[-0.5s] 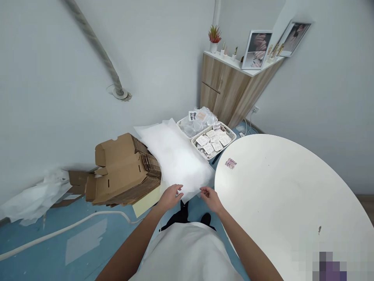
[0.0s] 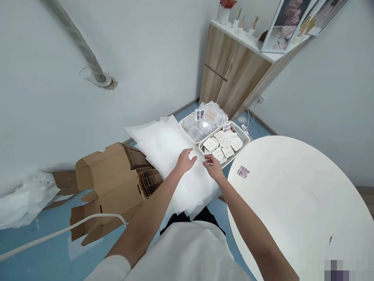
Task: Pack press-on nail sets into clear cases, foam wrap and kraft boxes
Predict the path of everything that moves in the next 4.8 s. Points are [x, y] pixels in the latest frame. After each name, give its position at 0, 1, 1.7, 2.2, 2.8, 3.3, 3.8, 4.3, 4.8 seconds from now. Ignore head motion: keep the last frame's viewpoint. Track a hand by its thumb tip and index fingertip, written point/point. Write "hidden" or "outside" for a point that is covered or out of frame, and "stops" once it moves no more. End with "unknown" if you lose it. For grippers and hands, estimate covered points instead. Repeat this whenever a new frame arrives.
clear plastic hinged case: hidden [195, 135] [226, 185] [278, 276] outside outside outside outside outside
left hand: [194, 160]/[193, 153] [190, 139]/[190, 131] [219, 187]/[218, 177] [271, 274]/[267, 260] outside/[319, 272] outside/[314, 266] outside/[330, 270] outside/[322, 264] outside/[329, 273]
right hand: [204, 165]/[204, 159] [198, 139]/[200, 133] [238, 187]/[237, 178] outside/[295, 271] outside outside outside outside outside

